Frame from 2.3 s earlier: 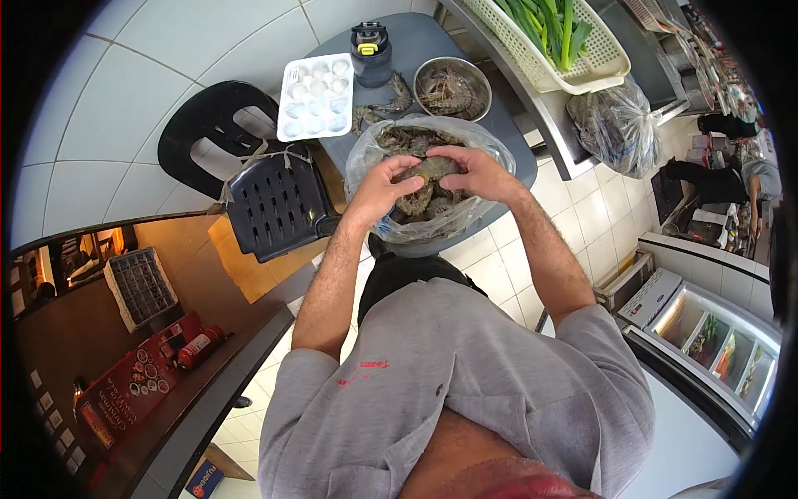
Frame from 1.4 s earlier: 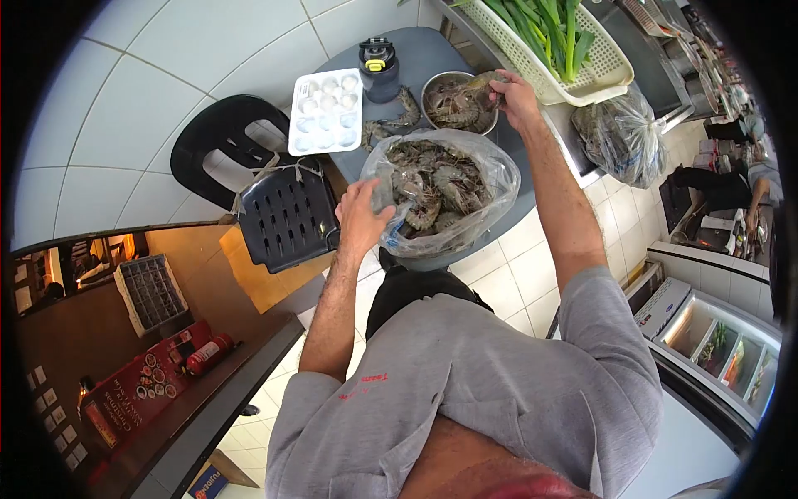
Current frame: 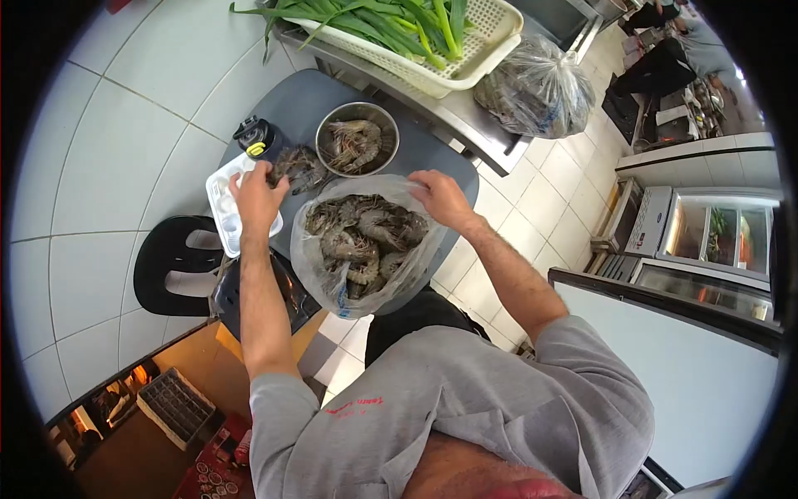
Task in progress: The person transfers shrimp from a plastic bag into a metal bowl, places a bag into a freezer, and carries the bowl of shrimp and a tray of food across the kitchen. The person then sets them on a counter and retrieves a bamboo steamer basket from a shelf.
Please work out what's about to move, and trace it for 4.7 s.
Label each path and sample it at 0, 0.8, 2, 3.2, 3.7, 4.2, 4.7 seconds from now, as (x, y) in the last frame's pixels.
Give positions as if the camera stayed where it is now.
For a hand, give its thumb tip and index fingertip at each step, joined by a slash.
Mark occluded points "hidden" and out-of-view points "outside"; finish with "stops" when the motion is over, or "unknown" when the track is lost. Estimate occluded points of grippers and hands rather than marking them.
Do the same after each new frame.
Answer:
knotted plastic bag of seafood: (536, 90) (536, 90) (536, 88) (606, 212) (536, 399) (459, 473) (423, 487)
raw gray shrimp: (312, 176) (303, 153) hidden hidden hidden hidden hidden
left hand: (284, 178)/(272, 169) (316, 171)/(304, 159) (396, 256)/(378, 236) (388, 278)/(381, 256) (438, 397)/(451, 387) (471, 477)/(483, 473) (480, 495)/(489, 492)
right hand: (414, 192)/(411, 178) (417, 182)/(415, 180) (550, 67)/(562, 53) (664, 189)/(665, 169) (590, 404)/(592, 395) (476, 474)/(475, 471) (434, 487)/(433, 484)

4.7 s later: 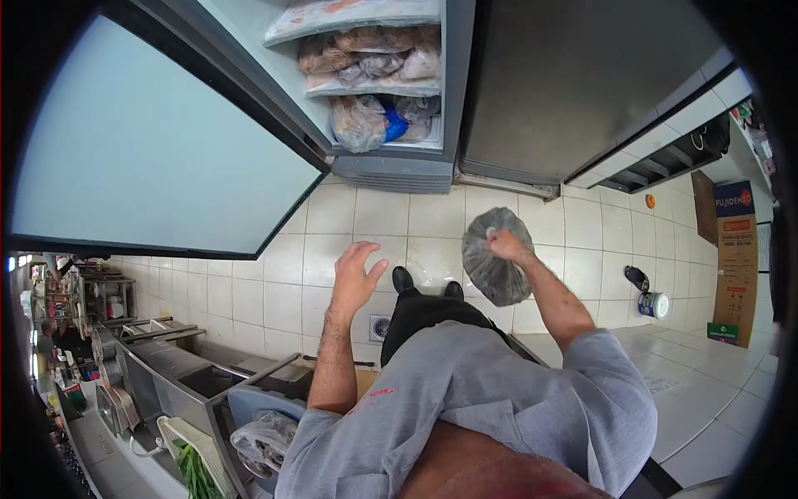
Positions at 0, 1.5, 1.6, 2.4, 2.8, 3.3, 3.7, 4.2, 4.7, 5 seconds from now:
open clear plastic bag of shrimp: (264, 445) (264, 445) (264, 445) (278, 450) (282, 445) (277, 451) (282, 447) (279, 462) (280, 456) (283, 450)
knotted plastic bag of seafood: (497, 257) (341, 122) (341, 122) hidden hidden hidden hidden hidden hidden hidden
round metal shrimp bowl: (253, 462) (253, 462) (253, 462) (253, 462) (253, 462) (253, 462) (253, 462) (253, 462) (254, 463) (240, 473)
freezer door with white lining: (162, 143) (162, 143) (162, 143) (203, 142) (195, 127) (156, 245) hidden hidden hidden hidden
left hand: (385, 264)/(377, 249) (345, 343)/(338, 346) (344, 365)/(337, 369) (288, 472)/(302, 490) (309, 478)/(313, 480) (295, 473)/(288, 473) (291, 489)/(293, 491) (250, 477)/(248, 476) (267, 469)/(273, 466) (258, 483)/(263, 480)
right hand: (487, 246)/(489, 244) (387, 215)/(382, 214) (374, 219)/(372, 222) (155, 274)/(153, 273) (157, 250)/(156, 246) (227, 440)/(225, 441) (239, 436)/(237, 439) (245, 476)/(245, 472) (236, 460)/(239, 463) (231, 458)/(239, 458)

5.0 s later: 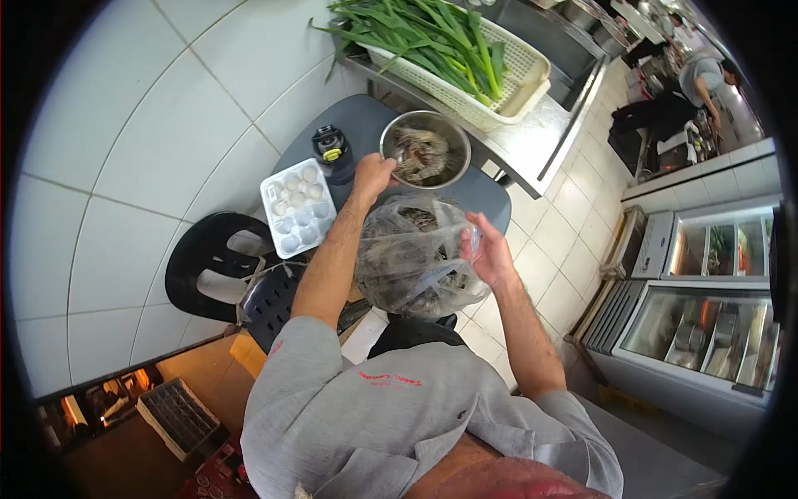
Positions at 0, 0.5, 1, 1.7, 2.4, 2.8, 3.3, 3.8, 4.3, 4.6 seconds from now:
open clear plastic bag of shrimp: (419, 254) (415, 263) (474, 290) (578, 303) (614, 225) (632, 172) (638, 130) (643, 93) (656, 73) (648, 61)
round metal shrimp bowl: (425, 150) (470, 203) (560, 221) (641, 251) (665, 194) (665, 141) (656, 98) (661, 70) (660, 47) (652, 37)
white plastic dumpling tray: (298, 207) (298, 207) (302, 215) (338, 268) (595, 129) (627, 86) (633, 51) (627, 7) outside outside
left hand: (390, 161)/(389, 168) (313, 197)/(296, 194) (290, 229)/(289, 220) (314, 295)/(304, 281) (578, 125)/(562, 116) (617, 73)/(607, 71) (626, 41)/(617, 39) outside outside outside
right hand: (483, 216)/(467, 215) (478, 244)/(478, 250) (561, 272)/(563, 278) (637, 282)/(638, 289) (660, 212)/(661, 216) (665, 157)/(667, 160) (659, 112)/(661, 114) (664, 81)/(665, 82) (664, 57)/(665, 57) (657, 46)/(658, 47)

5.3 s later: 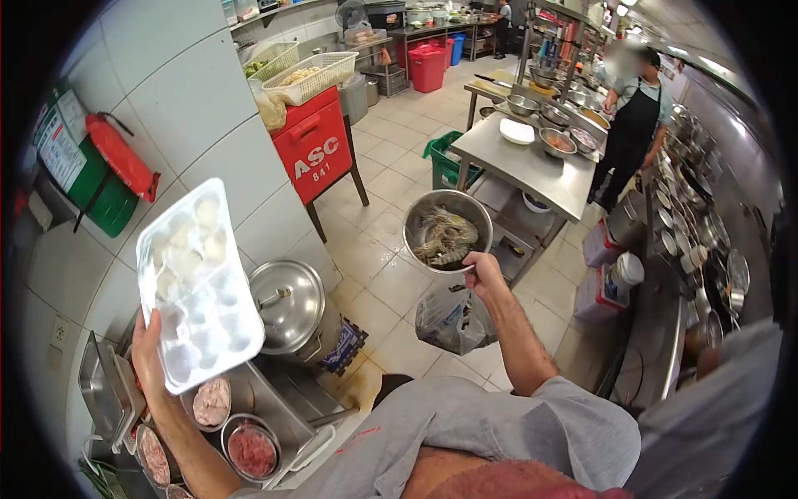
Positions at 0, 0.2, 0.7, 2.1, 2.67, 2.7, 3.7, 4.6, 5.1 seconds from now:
open clear plastic bag of shrimp: (455, 317) (441, 253) (399, 140) (433, 60) (457, 70) (458, 70) (498, 64) (517, 53) (526, 49)
round metal shrimp bowl: (448, 231) (432, 178) (398, 95) (437, 45) (471, 63) (472, 64) (511, 63) (529, 53) (537, 49)
white plastic dumpling tray: (199, 286) (239, 243) (329, 124) (369, 25) (405, 27) (408, 26) (467, 20) (498, 22) (513, 21)
left hand: (150, 312)/(158, 295) (194, 260)/(196, 250) (302, 123)/(301, 125) (361, 20)/(360, 22) (399, 25)/(398, 26) (402, 24)/(400, 25) (462, 18)/(461, 18) (494, 19)/(494, 20) (509, 19)/(509, 20)
right hand: (466, 258)/(472, 262) (449, 201)/(454, 204) (411, 107)/(414, 109) (441, 51)/(442, 51) (470, 67)/(470, 67) (471, 67)/(471, 67) (507, 64)/(507, 64) (526, 53)/(526, 53) (534, 49)/(534, 49)

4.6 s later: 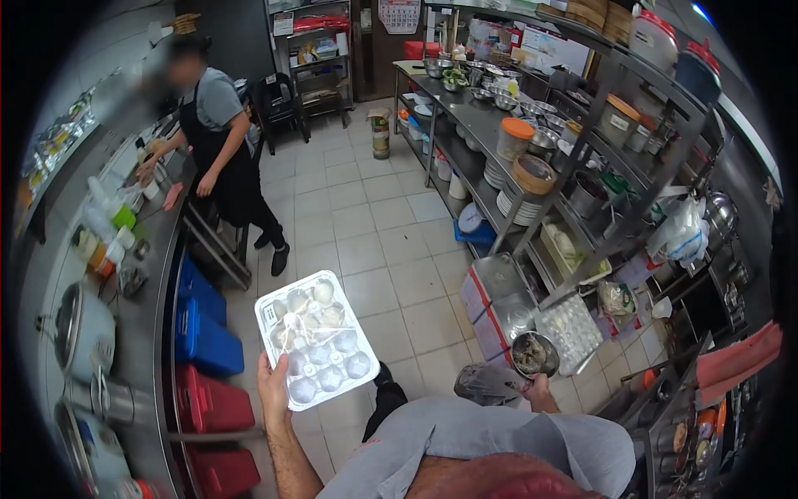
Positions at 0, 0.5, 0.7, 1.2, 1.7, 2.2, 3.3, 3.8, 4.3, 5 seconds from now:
open clear plastic bag of shrimp: (487, 385) (438, 262) (420, 230) (385, 160) (365, 132) (350, 86) (362, 57) (376, 50) (393, 48) (428, 43)
round metal shrimp bowl: (535, 354) (472, 232) (449, 202) (415, 143) (387, 116) (373, 73) (375, 47) (383, 39) (401, 38) (439, 36)
white plastic dumpling tray: (317, 339) (315, 158) (311, 133) (297, 87) (302, 76) (309, 69) (342, 53) (359, 45) (379, 41) (419, 38)
left hand: (284, 355)/(278, 342) (293, 161)/(292, 161) (292, 135)/(291, 135) (285, 87)/(285, 89) (292, 75)/(293, 77) (301, 67)/(301, 69) (335, 51)/(336, 52) (353, 43)/(354, 44) (374, 38)/(375, 39) (415, 35)/(416, 36)
right hand: (531, 375)/(532, 376) (472, 248)/(473, 250) (446, 214)/(447, 216) (409, 152)/(410, 152) (384, 121)/(383, 122) (369, 77)/(368, 77) (374, 50)/(373, 50) (384, 42)/(383, 42) (400, 41)/(400, 41) (436, 38)/(436, 39)

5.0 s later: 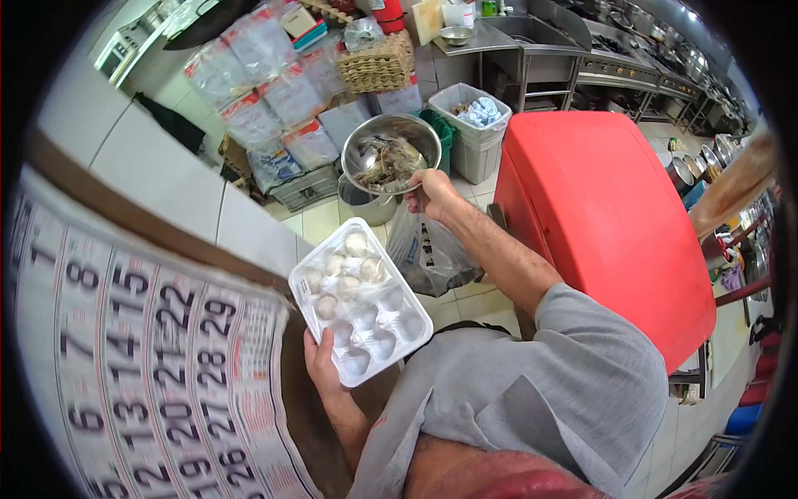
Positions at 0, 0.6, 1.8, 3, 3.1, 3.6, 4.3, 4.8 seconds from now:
open clear plastic bag of shrimp: (431, 252) (463, 127) (496, 30) (490, 37) (490, 38) (490, 34) (490, 34) hidden
round metal shrimp bowl: (391, 153) (466, 31) outside outside outside (537, 3) (648, 90) (685, 113)
white plastic dumpling tray: (360, 302) (368, 117) (452, 61) (491, 54) (493, 55) (526, 56) (599, 69) (635, 74)
left hand: (326, 332)/(323, 316) (342, 120)/(343, 118) (436, 59)/(433, 62) (476, 49)/(476, 51) (478, 49)/(479, 51) (512, 48)/(513, 50) (588, 59)/(588, 61) (628, 65)/(628, 67)
right hand: (409, 182)/(410, 186) (473, 48)/(471, 50) outside outside outside (550, 8)/(548, 10) (651, 96)/(649, 98) (683, 114)/(683, 118)

